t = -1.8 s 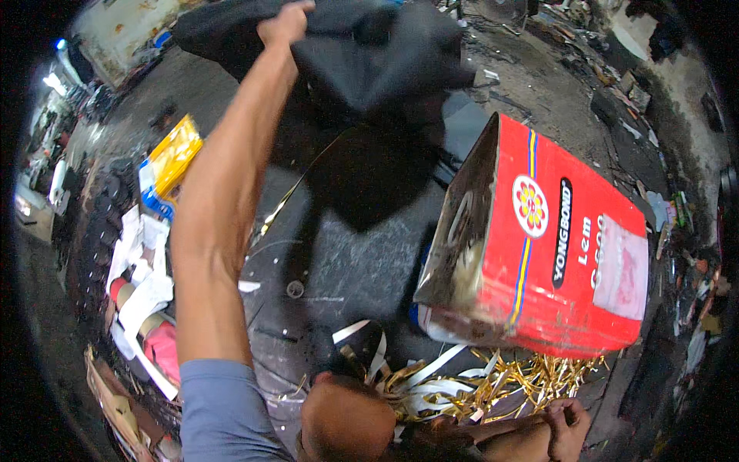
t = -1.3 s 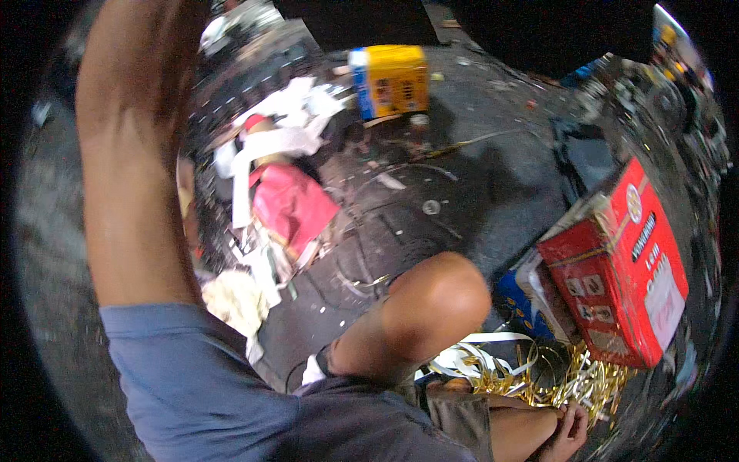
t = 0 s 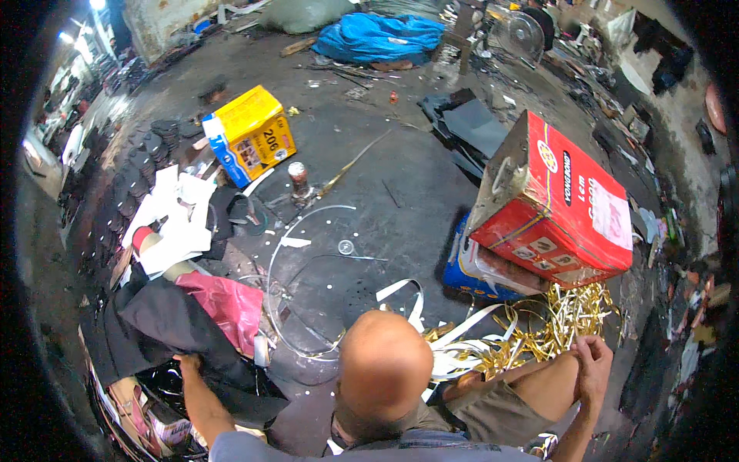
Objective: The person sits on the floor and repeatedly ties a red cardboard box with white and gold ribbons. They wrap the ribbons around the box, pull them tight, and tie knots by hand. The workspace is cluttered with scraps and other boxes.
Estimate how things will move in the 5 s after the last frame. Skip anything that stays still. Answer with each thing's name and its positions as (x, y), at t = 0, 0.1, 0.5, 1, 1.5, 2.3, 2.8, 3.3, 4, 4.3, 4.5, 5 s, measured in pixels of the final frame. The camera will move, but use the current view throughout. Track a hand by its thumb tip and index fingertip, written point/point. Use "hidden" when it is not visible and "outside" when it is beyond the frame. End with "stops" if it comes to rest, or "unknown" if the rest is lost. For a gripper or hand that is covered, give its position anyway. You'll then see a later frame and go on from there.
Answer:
black fabric sheet: (173, 335) (184, 324) (177, 333) (177, 333) (177, 333) (177, 333) (177, 333) (177, 333) (177, 333) (177, 333) hidden hidden
white and gold ribbon strip: hidden hidden hidden hidden (579, 360) (569, 217) (581, 193) (553, 166) (527, 176) (533, 181) stops
left hand: (194, 355)/(174, 353) (188, 353)/(174, 351) (242, 261)/(232, 260) (289, 280)/(283, 268) (575, 396)/(586, 312) (492, 174)/(485, 178) (574, 200)/(591, 173) (498, 169)/(490, 129) (598, 223)/(598, 215) (598, 229)/(598, 224) (596, 233)/(597, 228) (590, 222)/(592, 220)
right hand: (580, 341)/(578, 345) (580, 342)/(578, 347) (557, 344)/(554, 337) (486, 333)/(483, 329) (565, 354)/(573, 332) (642, 266)/(641, 269) (610, 220)/(609, 211) (604, 215)/(597, 215) (604, 229)/(608, 223) (607, 237)/(609, 231) (604, 240)/(605, 236) (603, 230)/(603, 227)

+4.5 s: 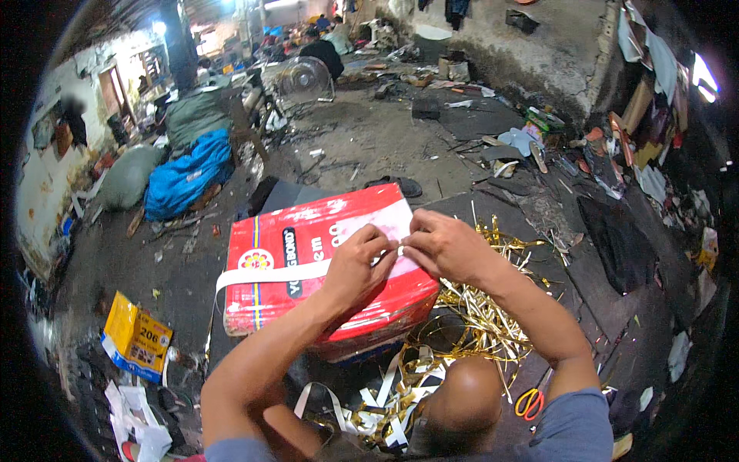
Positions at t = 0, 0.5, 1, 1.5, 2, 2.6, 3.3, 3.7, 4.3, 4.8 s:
white and gold ribbon strip: (289, 273) (288, 269) (265, 273) (295, 278) (303, 276) (297, 283) (402, 247) (403, 268) (411, 279) (422, 293)
left hand: (396, 255)/(395, 247) (388, 246)/(388, 241) (385, 241)/(382, 238) (411, 239)/(408, 241) (412, 235)/(409, 238) (408, 237)/(406, 241) (404, 241)/(405, 241) (404, 242)/(405, 240) (404, 243)/(409, 239) (394, 259)/(405, 243)
right hand: (408, 255)/(411, 247) (404, 243)/(407, 237) (404, 232)/(409, 222) (422, 225)/(429, 240) (412, 198)/(422, 215) (409, 234)/(409, 245) (406, 286)/(407, 293) (410, 295)/(412, 302) (422, 316)/(426, 316) (440, 315)/(442, 317)

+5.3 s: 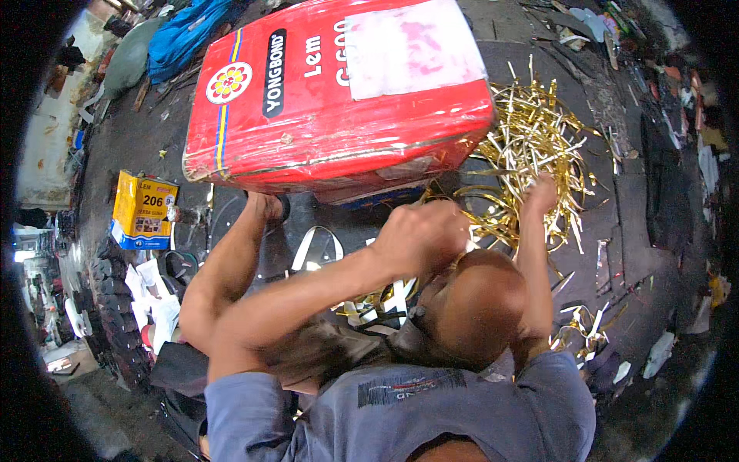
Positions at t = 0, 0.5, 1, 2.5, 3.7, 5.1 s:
white and gold ribbon strip: hidden (459, 206) (406, 212) (259, 79) (272, 73) (287, 80)
left hand: (460, 243)/(449, 230) (438, 230)/(442, 208) (396, 211)/(397, 212) (395, 48)/(391, 16) (427, 53)/(426, 51) (463, 50)/(458, 51)
right hand: (540, 178)/(535, 176) (477, 211)/(470, 206) (450, 227)/(448, 230) (434, 50)/(437, 42) (457, 52)/(464, 46) (463, 11)/(479, 30)

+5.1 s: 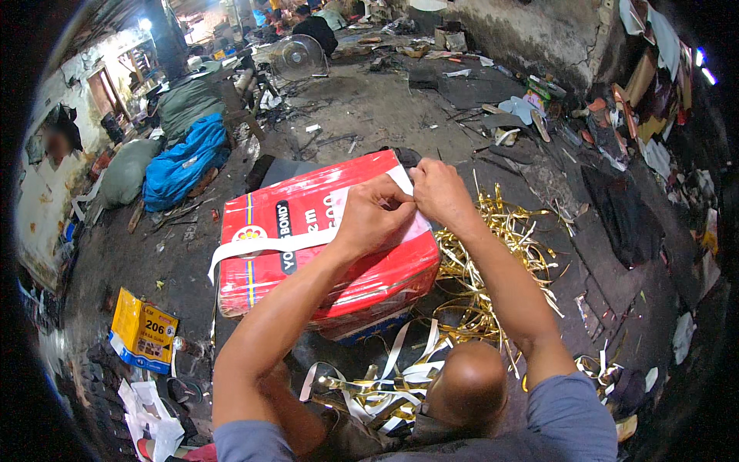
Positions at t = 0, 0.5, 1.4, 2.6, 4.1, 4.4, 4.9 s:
white and gold ribbon strip: (289, 243) (291, 248) (409, 236) (421, 258) hidden hidden hidden
white and gold ribbon strip: hidden hidden hidden hidden (372, 286) (308, 250) (291, 245)
left hand: (411, 205)/(409, 206) (405, 207)/(405, 208) (405, 209)/(405, 207) (396, 223)/(407, 213) (310, 318)/(302, 324) (230, 243)/(219, 223) (398, 219)/(396, 211)
right hand: (408, 168)/(422, 178) (411, 206)/(411, 215) (420, 277)/(422, 282) (453, 289)/(456, 289) (457, 263)/(449, 269) (399, 218)/(399, 202) (410, 217)/(412, 206)

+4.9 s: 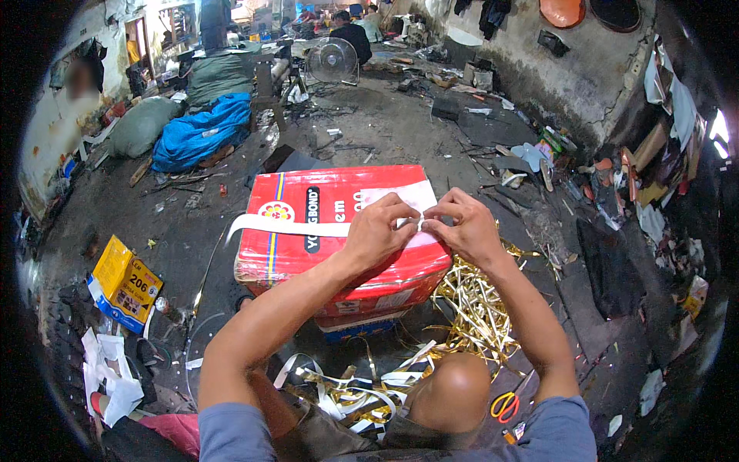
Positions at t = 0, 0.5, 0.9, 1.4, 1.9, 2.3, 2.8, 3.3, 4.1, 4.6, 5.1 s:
white and gold ribbon strip: (312, 229) (303, 228) (287, 226) (273, 223) (288, 232) (306, 236) (297, 245) (314, 245) (408, 262) (415, 266) hidden
left hand: (415, 226)/(414, 218) (414, 229)/(410, 221) (390, 221)/(389, 219) (391, 210)/(384, 212) (409, 216)/(408, 214) (426, 219)/(424, 219) (426, 219)/(423, 221) (426, 220)/(425, 220) (420, 224)/(423, 220) (413, 233)/(429, 221) (406, 358)/(412, 334)
right hand: (426, 226)/(429, 217) (429, 230)/(426, 219) (407, 218)/(409, 212) (403, 208)/(418, 211) (419, 206)/(414, 219) (422, 188)/(432, 202) (422, 219)/(418, 230) (409, 265)/(406, 272) (410, 306)/(410, 310) (423, 310)/(424, 313) (461, 299)/(453, 302)

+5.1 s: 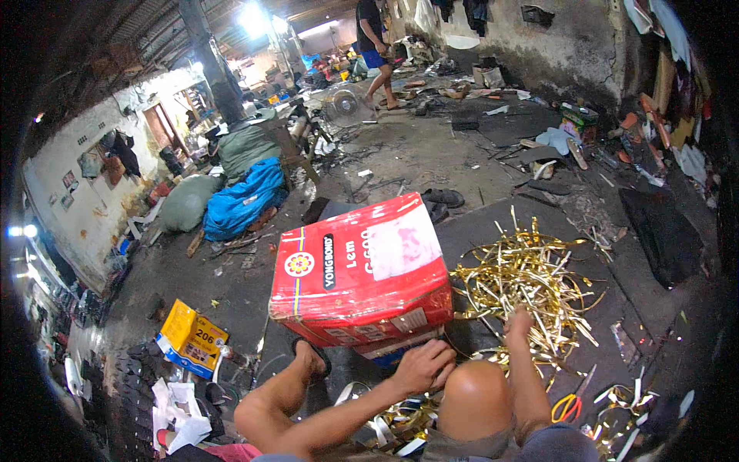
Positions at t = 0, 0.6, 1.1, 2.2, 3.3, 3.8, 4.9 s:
white and gold ribbon strip: hidden (453, 378) (314, 341) (453, 368) (334, 267) (357, 245) (332, 268)
left hand: (452, 374)/(455, 350) (436, 378)/(433, 377) (205, 318)/(214, 310) (447, 398)/(429, 342) (431, 242)/(429, 231) (451, 235)/(448, 235) (434, 240)/(432, 240)
right hand: (518, 306)/(511, 311) (474, 359)/(472, 323) (422, 367)/(432, 354) (472, 371)/(476, 357) (438, 236)/(443, 226) (470, 224)/(464, 220) (452, 214)/(455, 229)

